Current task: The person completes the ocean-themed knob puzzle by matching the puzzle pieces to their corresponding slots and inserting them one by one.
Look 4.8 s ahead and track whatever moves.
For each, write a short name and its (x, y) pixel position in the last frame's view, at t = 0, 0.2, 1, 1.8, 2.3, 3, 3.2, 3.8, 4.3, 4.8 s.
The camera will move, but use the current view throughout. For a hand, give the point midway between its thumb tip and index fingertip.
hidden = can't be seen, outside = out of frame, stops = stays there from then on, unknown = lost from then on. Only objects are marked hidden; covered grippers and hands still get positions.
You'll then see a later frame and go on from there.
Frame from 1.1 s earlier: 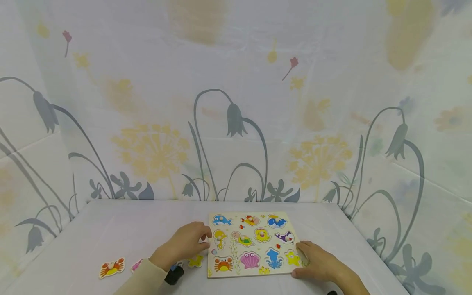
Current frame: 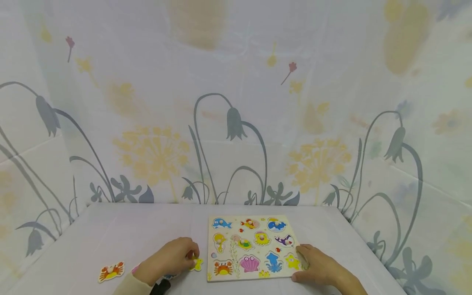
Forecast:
yellow starfish puzzle piece: (197, 264) (197, 264) (196, 264) (200, 262) (226, 260) (270, 259) (278, 260) (293, 262) stops
left hand: (199, 260) (200, 261) (200, 262) (203, 259) (230, 258) (271, 256) (280, 258) (292, 258) stops

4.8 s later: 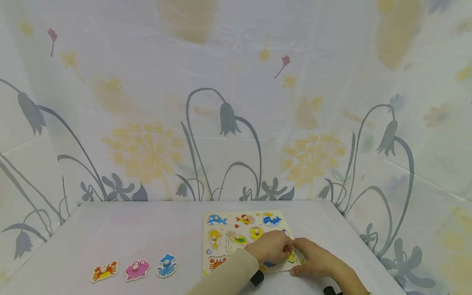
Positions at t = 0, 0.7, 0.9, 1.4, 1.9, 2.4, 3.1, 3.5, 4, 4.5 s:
left hand: (290, 254) (291, 254) (290, 255) (287, 259) (253, 265) (223, 262) (187, 256) (178, 259) (174, 262) (172, 262)

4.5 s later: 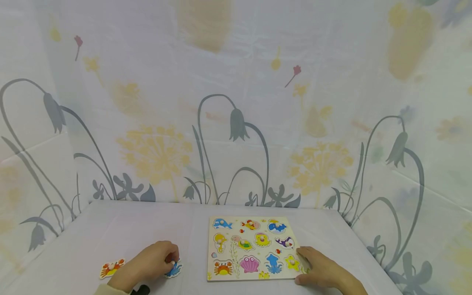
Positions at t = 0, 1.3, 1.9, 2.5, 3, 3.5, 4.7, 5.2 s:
blue squid puzzle piece: (173, 267) (215, 263) (251, 263) (273, 264) stops
left hand: (178, 262) (218, 258) (254, 258) (273, 260) (276, 260) (276, 261) (260, 273) (232, 276)

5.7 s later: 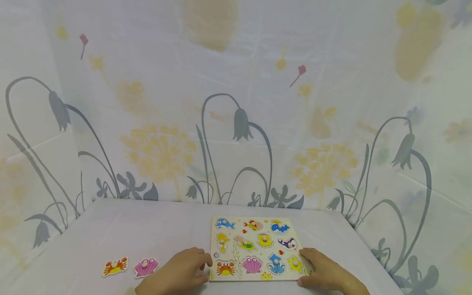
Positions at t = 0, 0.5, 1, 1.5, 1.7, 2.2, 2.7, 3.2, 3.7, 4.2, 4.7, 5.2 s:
pink shell puzzle piece: (146, 267) (146, 267) (146, 267) (146, 267) (146, 267) (147, 268) (147, 268) (147, 269) (154, 267) (175, 266) (203, 266) (226, 267)
left hand: (213, 273) (189, 266) (172, 260) (161, 261) (159, 262) (152, 264) (151, 265) (151, 265) (157, 264) (178, 263) (207, 262) (228, 264)

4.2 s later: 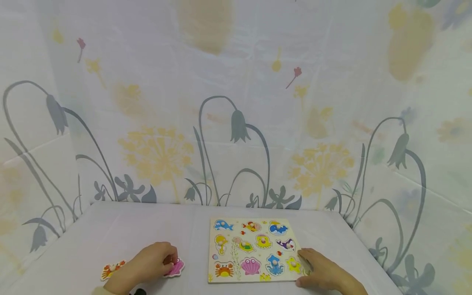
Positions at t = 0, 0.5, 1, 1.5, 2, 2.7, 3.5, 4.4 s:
pink shell puzzle piece: (173, 268) (202, 267) (225, 268) (243, 268) (250, 266) stops
left hand: (176, 265) (206, 264) (227, 265) (243, 265) (249, 265) (254, 264) stops

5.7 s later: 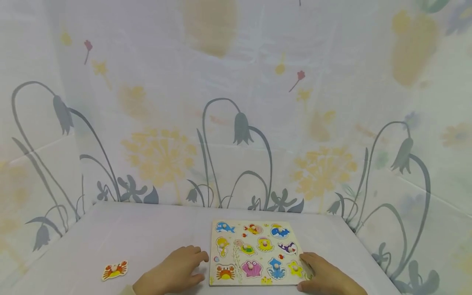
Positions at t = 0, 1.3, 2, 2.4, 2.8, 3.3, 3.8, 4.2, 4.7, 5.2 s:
red and yellow crab puzzle piece: (114, 271) (114, 271) (116, 269) (117, 269) (117, 269) (117, 269) (123, 268) (137, 266) (161, 264) (185, 264)
left hand: (209, 270) (128, 266) (116, 269) (117, 268) (120, 267) (121, 267) (126, 266) (141, 265) (163, 263) (188, 262)

